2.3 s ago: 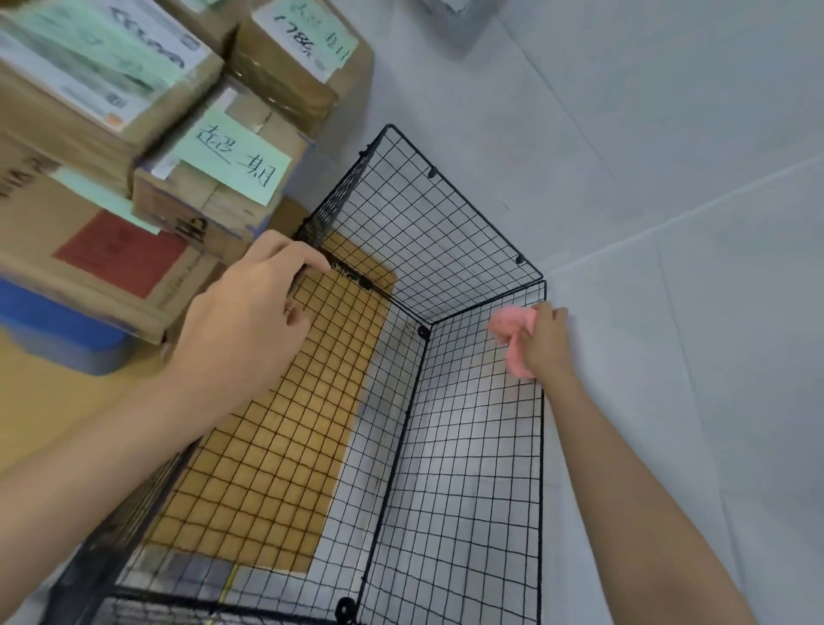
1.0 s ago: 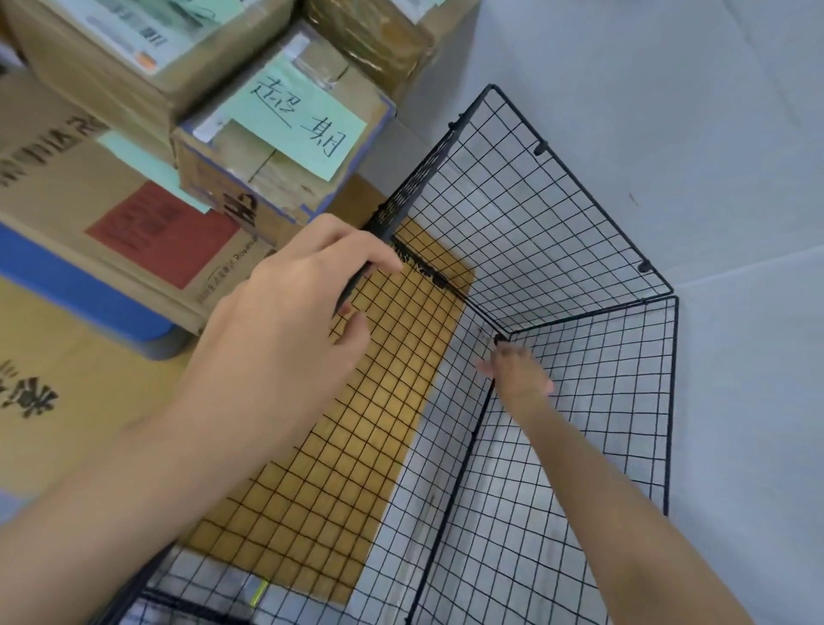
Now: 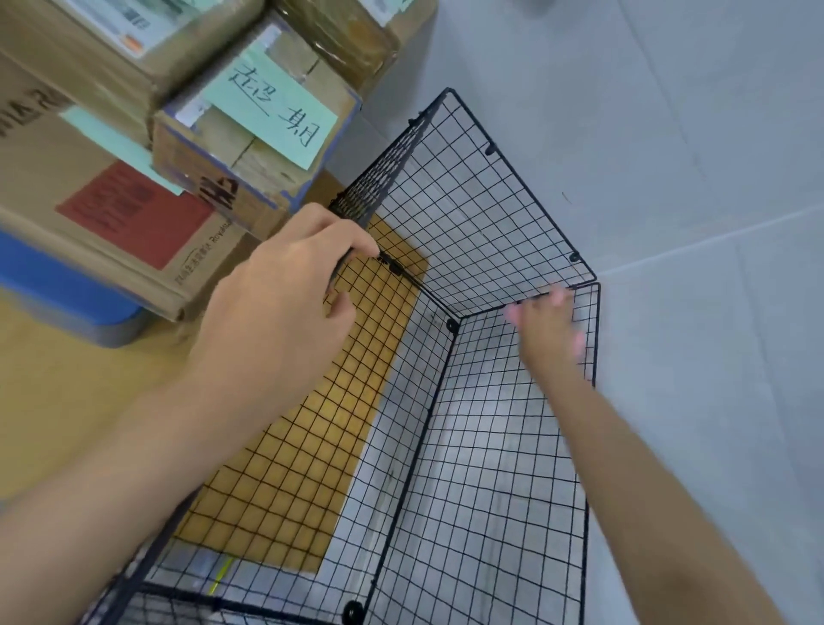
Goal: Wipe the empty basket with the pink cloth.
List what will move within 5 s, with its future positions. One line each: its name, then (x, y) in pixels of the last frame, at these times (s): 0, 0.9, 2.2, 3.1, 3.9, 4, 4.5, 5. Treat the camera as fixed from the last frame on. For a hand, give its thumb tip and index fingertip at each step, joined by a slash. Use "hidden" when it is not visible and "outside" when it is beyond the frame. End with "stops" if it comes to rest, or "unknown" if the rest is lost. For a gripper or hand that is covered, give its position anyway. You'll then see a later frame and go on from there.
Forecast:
black wire basket: (399, 399) (388, 420) (380, 441) (383, 435) (385, 430) stops
pink cloth: (518, 316) (423, 448) (475, 456) outside (488, 561) (502, 543) (502, 494) (499, 527)
right hand: (525, 328)/(537, 309) (434, 486)/(415, 443) (495, 494)/(467, 456) outside (543, 586)/(494, 524) (549, 597)/(498, 530) (541, 555)/(509, 490) (544, 561)/(516, 498)

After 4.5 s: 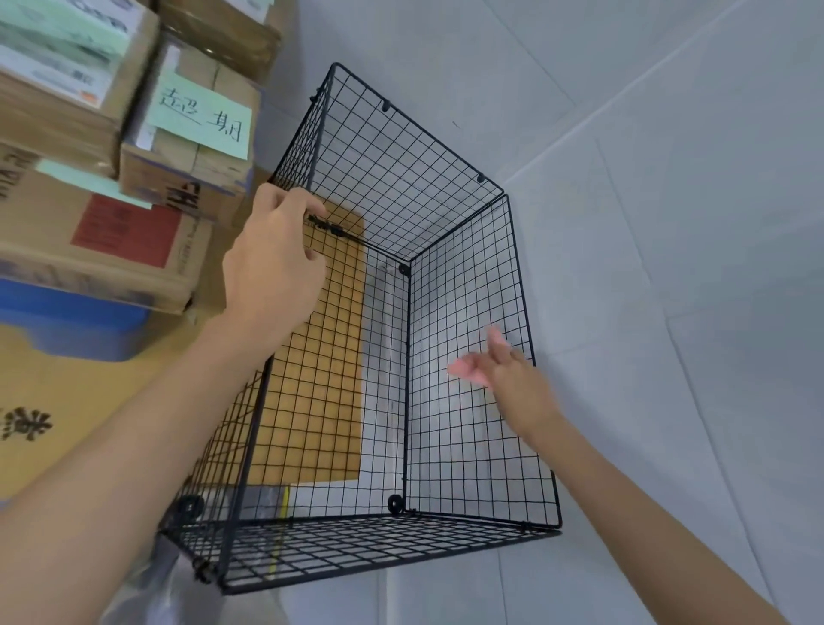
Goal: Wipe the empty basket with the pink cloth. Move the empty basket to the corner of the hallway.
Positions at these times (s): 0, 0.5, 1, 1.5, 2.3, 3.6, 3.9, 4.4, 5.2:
pink cloth: (472, 366) (476, 389) (470, 409) (474, 397) (399, 347) outside outside stops
left hand: (307, 247)/(316, 204) (303, 244)/(313, 197) (285, 253)/(296, 203) (298, 255)/(296, 203) (226, 389)/(203, 324) outside outside (210, 365)/(190, 239) (307, 330)/(289, 243)
right hand: (510, 395)/(477, 362) (514, 398)/(485, 367) (508, 421)/(478, 386) (496, 415)/(475, 381) (407, 367)/(429, 327) outside outside (479, 372)/(509, 318) (509, 368)/(507, 344)

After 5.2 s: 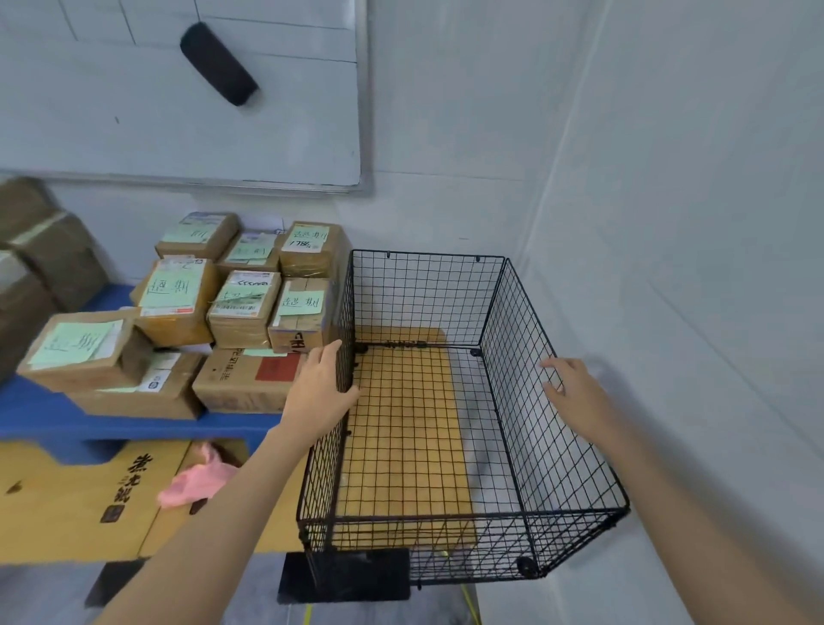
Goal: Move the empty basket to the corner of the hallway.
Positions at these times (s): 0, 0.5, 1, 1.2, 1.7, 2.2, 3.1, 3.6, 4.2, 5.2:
black wire basket: (440, 412) (440, 413) (443, 414) (441, 410) (439, 411) (451, 432) (453, 410) outside outside hidden
left hand: (357, 386)/(337, 340) (351, 387)/(333, 346) (355, 394)/(334, 368) (356, 396)/(343, 374) (356, 394)/(344, 377) (358, 424)/(340, 405) (227, 446)/(184, 413) unknown
right hand: (546, 383)/(541, 365) (541, 385)/(546, 359) (546, 386)/(545, 365) (544, 386)/(542, 371) (533, 387)/(541, 387) (557, 414)/(560, 401) (697, 320)/(708, 266) (322, 329)/(289, 261) outside unknown

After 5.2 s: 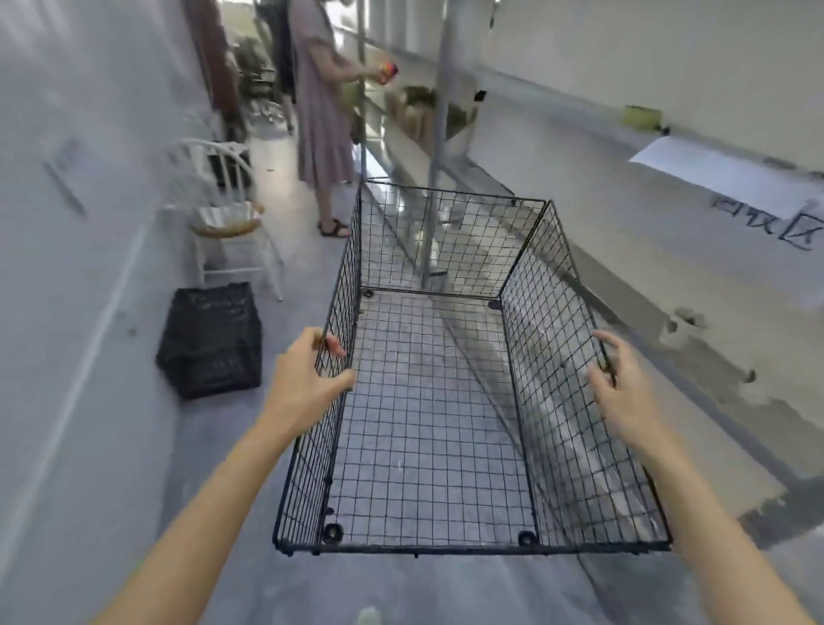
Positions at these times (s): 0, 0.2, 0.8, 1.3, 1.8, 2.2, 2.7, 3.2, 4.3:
black wire basket: (451, 380) (374, 343) (246, 261) (219, 226) (195, 219) (194, 234) (193, 256) stops
left hand: (352, 371)/(339, 348) (276, 350)/(262, 330) (168, 273)/(156, 261) (157, 234)/(148, 223) (146, 230)/(138, 221) (150, 241)/(145, 235) (155, 266)/(147, 261) (154, 274)/(143, 268) (156, 275)/(145, 265)
right hand: (588, 364)/(588, 332) (487, 310)/(486, 281) (334, 229)/(331, 210) (282, 202)/(282, 191) (252, 204)/(255, 197) (248, 227)/(252, 220) (243, 253)/(248, 245) (237, 261)/(244, 255) (232, 269)/(242, 260)

